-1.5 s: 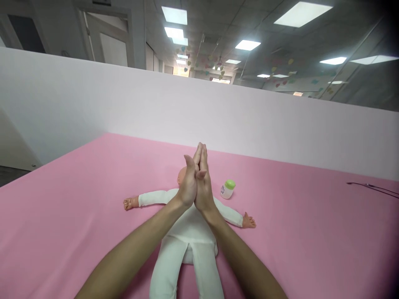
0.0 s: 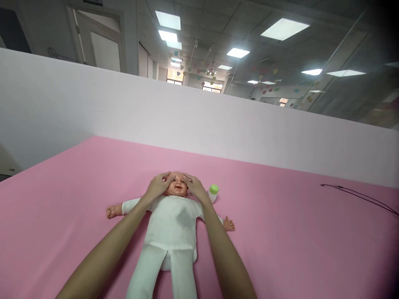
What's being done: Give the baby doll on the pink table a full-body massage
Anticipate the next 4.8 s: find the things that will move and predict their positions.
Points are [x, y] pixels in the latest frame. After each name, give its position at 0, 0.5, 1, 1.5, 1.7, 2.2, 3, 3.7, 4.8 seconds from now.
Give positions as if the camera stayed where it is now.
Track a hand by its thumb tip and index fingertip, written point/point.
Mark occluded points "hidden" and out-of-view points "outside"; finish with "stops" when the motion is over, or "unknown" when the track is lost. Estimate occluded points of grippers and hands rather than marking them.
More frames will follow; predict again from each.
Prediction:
left hand: [175, 175]/[175, 176] [173, 175]/[172, 173] [173, 175]/[173, 177] [173, 174]/[171, 174] [171, 173]/[172, 178] [171, 186]/[170, 176] [169, 185]/[168, 176] [148, 200]/[148, 193] [143, 197]/[143, 192]
right hand: [183, 175]/[178, 177] [181, 175]/[180, 171] [179, 177]/[179, 182] [180, 177]/[179, 182] [182, 175]/[180, 182] [182, 184]/[181, 178] [182, 190]/[182, 179] [202, 203]/[199, 205] [205, 206]/[204, 209]

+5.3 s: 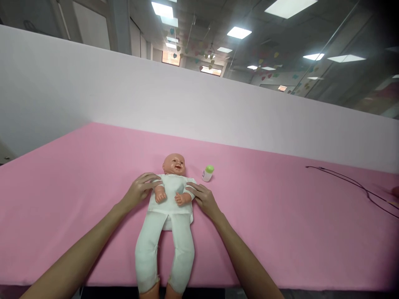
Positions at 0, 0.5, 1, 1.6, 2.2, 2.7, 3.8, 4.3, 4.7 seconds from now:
left hand: [151, 185]/[163, 184] [147, 176]/[148, 175] [149, 177]/[151, 174] [156, 187]/[164, 185] [149, 179]/[151, 176] [147, 177]/[147, 177] [145, 180]/[145, 180] [153, 185]/[159, 180] [144, 175]/[144, 176]
right hand: [196, 194]/[185, 190] [196, 185]/[195, 184] [195, 187]/[193, 186] [192, 196]/[184, 189] [194, 188]/[192, 185] [195, 187]/[194, 188] [195, 190]/[191, 181] [194, 194]/[186, 186] [195, 188]/[193, 188]

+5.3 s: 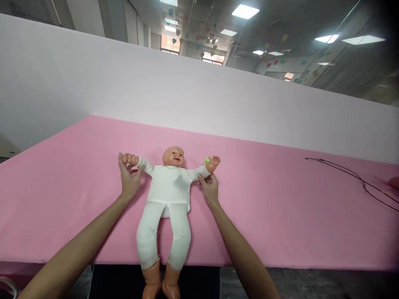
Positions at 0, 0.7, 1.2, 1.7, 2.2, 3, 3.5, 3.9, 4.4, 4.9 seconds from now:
left hand: [143, 166]/[123, 152] [139, 166]/[138, 157] unknown
right hand: [198, 175]/[199, 171] [214, 175]/[215, 177] [201, 167]/[205, 157] [192, 171]/[195, 153] [183, 172]/[188, 154] [193, 178]/[196, 170] [203, 177]/[204, 177] [208, 178]/[215, 182] [196, 177]/[200, 167] [194, 166]/[193, 176]

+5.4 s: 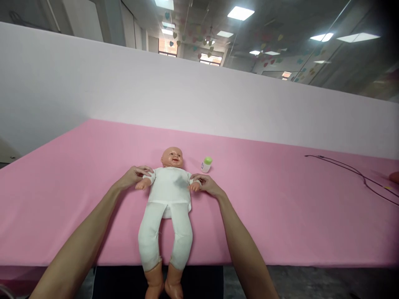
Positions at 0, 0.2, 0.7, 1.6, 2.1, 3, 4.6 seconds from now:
left hand: [150, 179]/[150, 177] [152, 177]/[153, 175] [153, 165]/[153, 169] [154, 165]/[154, 170] [152, 179]/[152, 174] [151, 185]/[149, 184] [137, 163]/[127, 156]
right hand: [194, 187]/[192, 181] [191, 186]/[190, 180] [191, 174]/[191, 174] [190, 174]/[190, 175] [190, 184]/[189, 178] [193, 188]/[192, 187] [215, 166]/[214, 170]

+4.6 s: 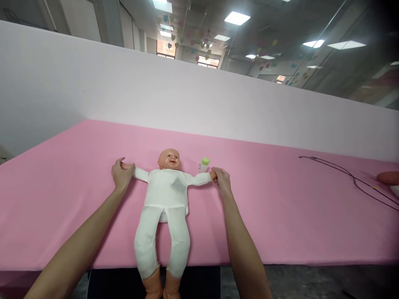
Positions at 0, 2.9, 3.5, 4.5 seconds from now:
right hand: [212, 167]/[212, 170] [158, 204]/[169, 168] [167, 188]/[168, 173] [175, 195]/[180, 181]

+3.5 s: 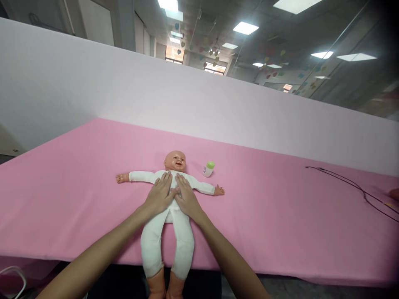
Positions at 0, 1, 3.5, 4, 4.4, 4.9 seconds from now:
left hand: [178, 187]/[173, 175] [166, 203]/[163, 186] [135, 253]/[145, 240] [145, 211]/[153, 208] [122, 244]/[130, 239] [141, 218]/[149, 215]
right hand: [173, 189]/[174, 175] [181, 196]/[186, 183] [218, 174]/[214, 178] [210, 172]/[209, 181] [214, 172]/[212, 177] [206, 174]/[205, 179]

